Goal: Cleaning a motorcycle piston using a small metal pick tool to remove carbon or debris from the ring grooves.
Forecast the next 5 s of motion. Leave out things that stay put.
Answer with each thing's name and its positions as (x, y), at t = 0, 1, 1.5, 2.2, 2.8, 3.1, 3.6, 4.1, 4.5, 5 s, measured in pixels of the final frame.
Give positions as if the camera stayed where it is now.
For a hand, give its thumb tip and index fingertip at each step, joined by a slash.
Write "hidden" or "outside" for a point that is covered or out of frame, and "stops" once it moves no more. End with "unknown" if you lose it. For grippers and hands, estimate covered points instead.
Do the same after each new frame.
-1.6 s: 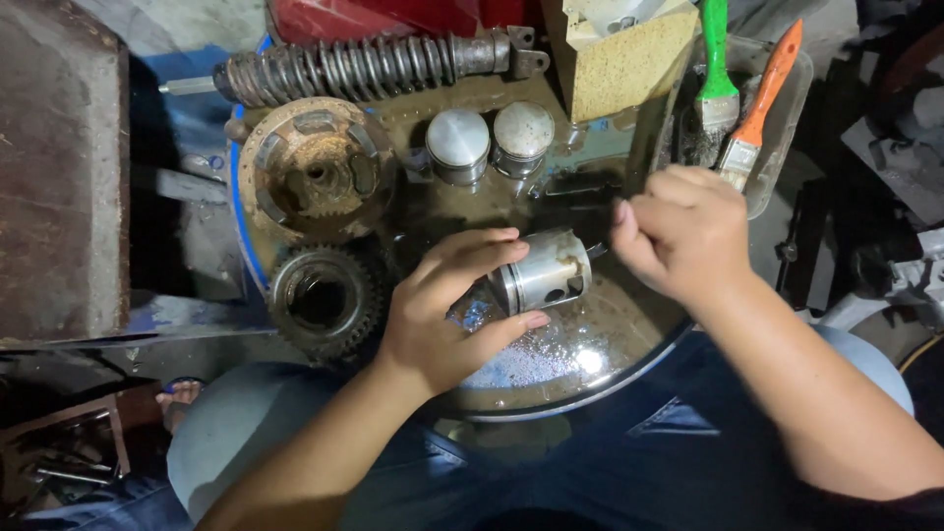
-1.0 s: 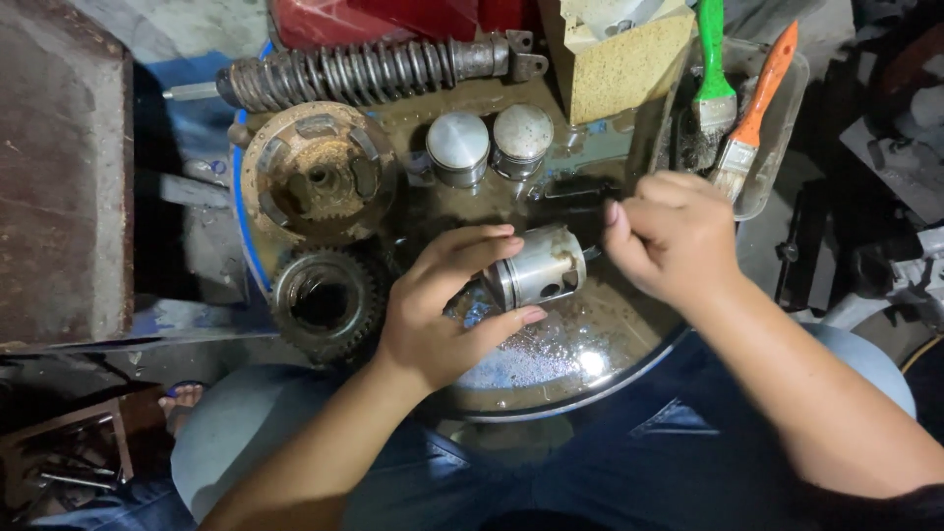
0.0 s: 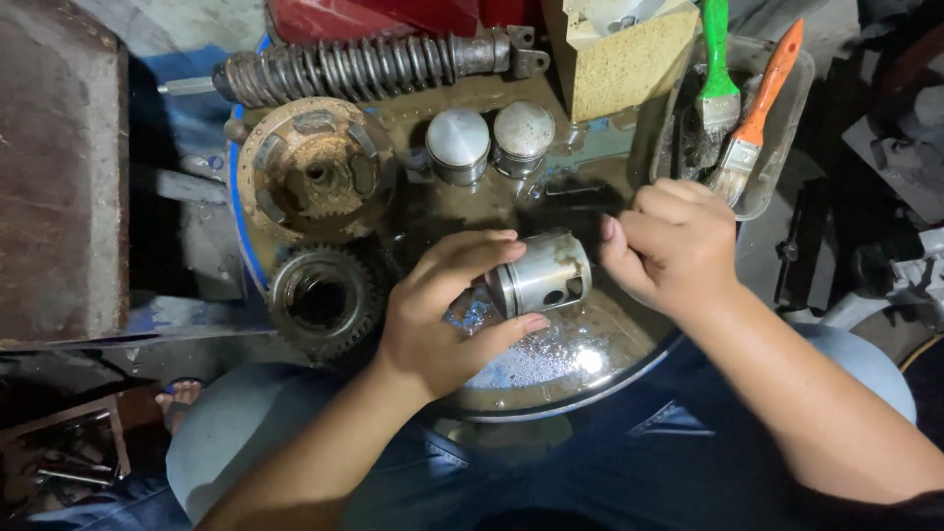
silver piston with side ports: (540, 273) (542, 275) (544, 274) (541, 270) (541, 272) (537, 271) (535, 269) (535, 269) (530, 263) (512, 247)
thin black cleaning tool: (597, 252) (604, 255) (612, 252) (604, 250) (598, 249) hidden hidden hidden (588, 244) (580, 212)
left hand: (542, 320)/(517, 252) (542, 326)/(515, 254) (543, 322)/(519, 254) (543, 317)/(522, 250) (542, 318)/(521, 251) (539, 318)/(515, 250) (535, 316)/(513, 246) (537, 316)/(512, 247) (532, 311)/(508, 238) (513, 292)/(486, 224)
right hand: (610, 218)/(633, 246) (632, 207)/(653, 243) (641, 197)/(662, 236) (599, 211)/(624, 252) (610, 200)/(642, 243) (604, 214)/(624, 258) (603, 215)/(626, 249) (594, 217)/(620, 257) (585, 244)/(599, 243) (609, 207)/(586, 198)

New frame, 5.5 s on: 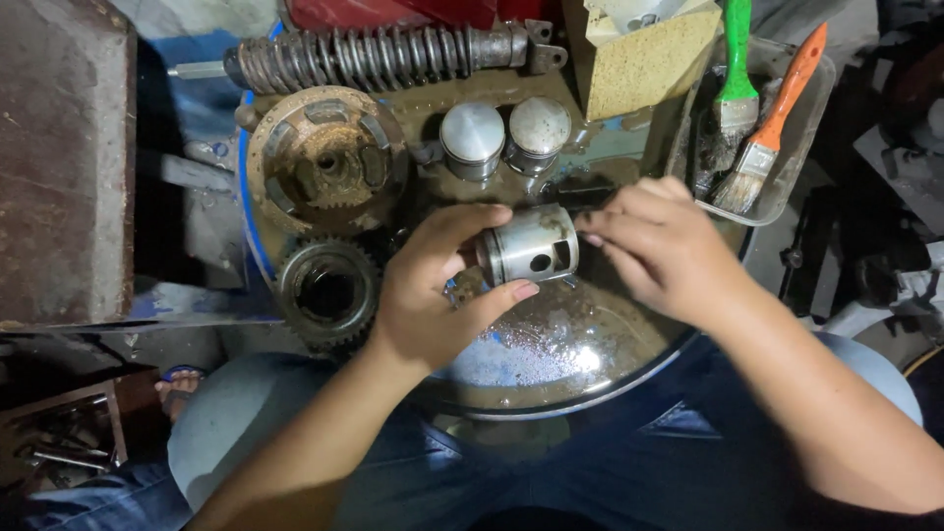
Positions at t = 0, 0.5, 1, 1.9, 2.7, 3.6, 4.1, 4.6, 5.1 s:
thin black cleaning tool: (593, 230) (610, 230) (620, 226) (615, 221) (620, 221) (618, 228) (611, 226) (617, 235) (624, 222)
right hand: (596, 243)/(583, 231) (607, 238)/(588, 223) (625, 241)/(618, 229) (623, 245)/(611, 227) (627, 243)/(620, 225) (637, 245)/(631, 238) (628, 247)/(608, 235) (634, 252)/(633, 247) (652, 237)/(652, 239)

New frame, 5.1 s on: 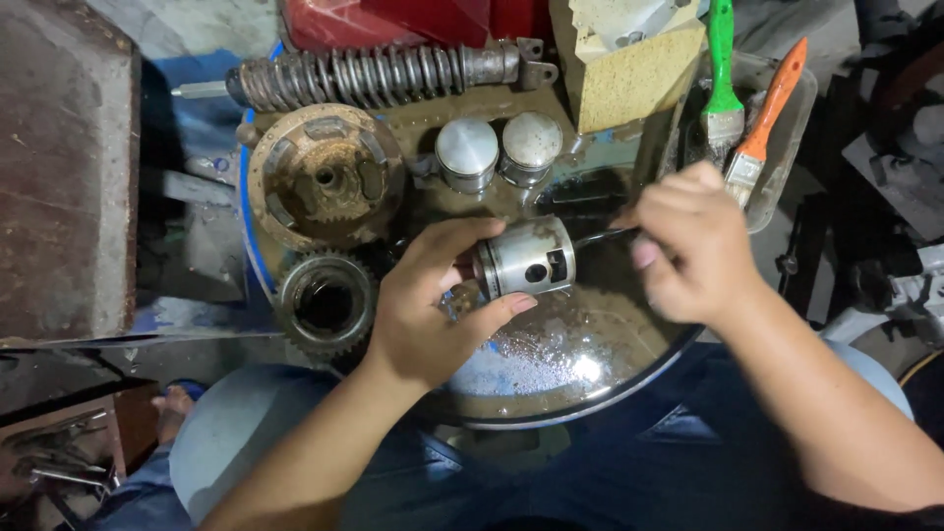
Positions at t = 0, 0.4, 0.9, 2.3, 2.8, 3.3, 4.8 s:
thin black cleaning tool: (617, 232) (603, 244) (597, 243) (604, 247) (623, 230) (596, 247) (591, 251)
right hand: (643, 246)/(645, 248) (620, 265)/(623, 261) (629, 250)/(608, 246) (647, 252)/(636, 263) (671, 215)/(631, 229) (629, 250)/(602, 253) (604, 264)/(592, 256)

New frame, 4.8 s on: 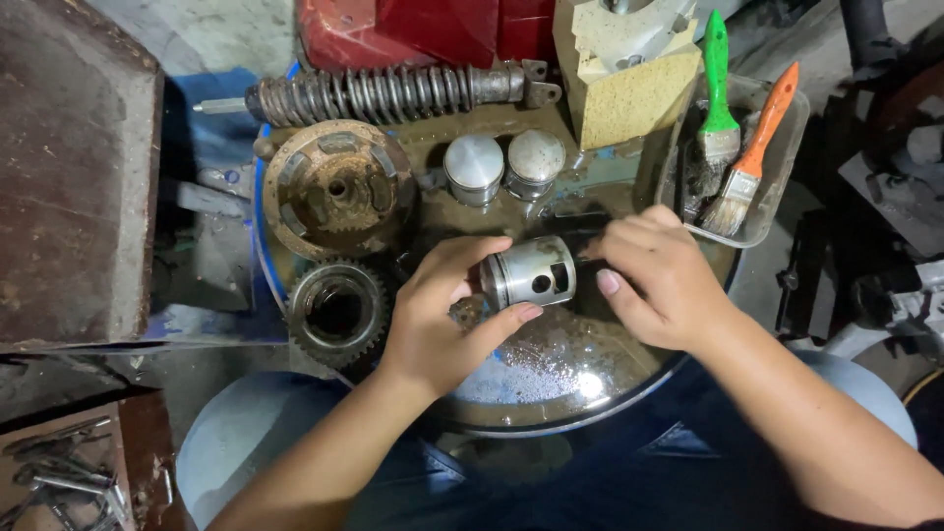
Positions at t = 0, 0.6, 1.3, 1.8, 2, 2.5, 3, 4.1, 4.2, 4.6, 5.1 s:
thin black cleaning tool: (592, 261) (612, 248) (612, 246) (601, 262) (614, 247) (602, 253) (596, 263) (593, 262) (606, 259) (619, 257) (601, 257)
right hand: (604, 273)/(593, 266) (649, 239)/(625, 250) (654, 244)/(627, 247) (624, 270)/(603, 267) (659, 244)/(669, 265) (649, 259)/(619, 255) (626, 283)/(610, 272) (619, 278)/(608, 279) (654, 273)/(644, 277) (678, 259)/(630, 261) (657, 265)/(615, 259)

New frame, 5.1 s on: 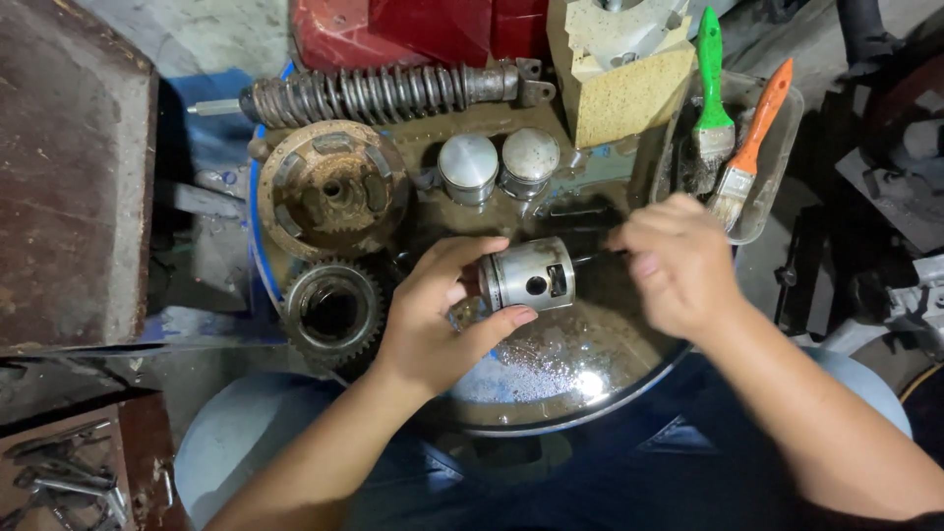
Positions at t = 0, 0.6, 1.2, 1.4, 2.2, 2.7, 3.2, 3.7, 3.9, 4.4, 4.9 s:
silver piston with side ports: (527, 277) (521, 270) (523, 274) (530, 287) (528, 275) (525, 272) (528, 273) (532, 278) (540, 290) stops
thin black cleaning tool: (597, 257) (606, 252) (600, 259) (601, 264) (602, 280) (614, 267) (613, 256) (617, 266) (615, 271) (628, 260) (616, 275)
left hand: (531, 311)/(501, 243) (524, 306)/(492, 237) (524, 314)/(505, 248) (531, 322)/(514, 257) (525, 308)/(508, 246) (519, 302)/(501, 244) (528, 310)/(510, 251) (531, 324)/(516, 253) (537, 330)/(530, 263) (533, 328)/(528, 263) (537, 336)/(530, 270)
right hand: (652, 264)/(612, 259) (659, 263)/(619, 257) (619, 258)/(616, 268) (616, 266)/(606, 262) (595, 290)/(595, 271) (618, 278)/(613, 255) (628, 265)/(619, 249) (617, 276)/(620, 261) (613, 285)/(619, 265) (628, 270)/(637, 254) (611, 284)/(622, 266)

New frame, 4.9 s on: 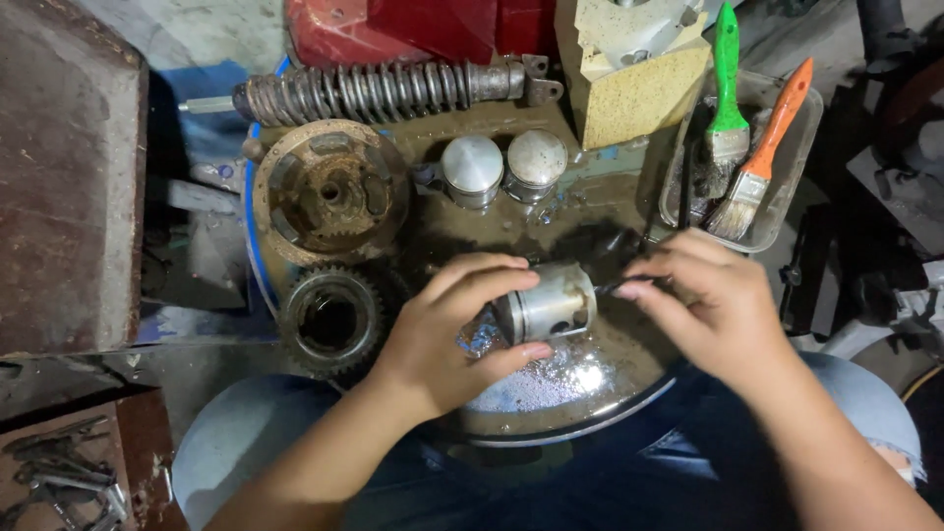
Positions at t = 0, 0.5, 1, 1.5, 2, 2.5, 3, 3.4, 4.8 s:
right hand: (619, 295)/(630, 275) (604, 308)/(616, 284) (626, 287)/(637, 268) (627, 290)/(637, 269) (611, 306)/(616, 284) (615, 303)/(626, 283) (636, 287)/(645, 269) (638, 285)/(647, 267) (626, 294)/(644, 277)

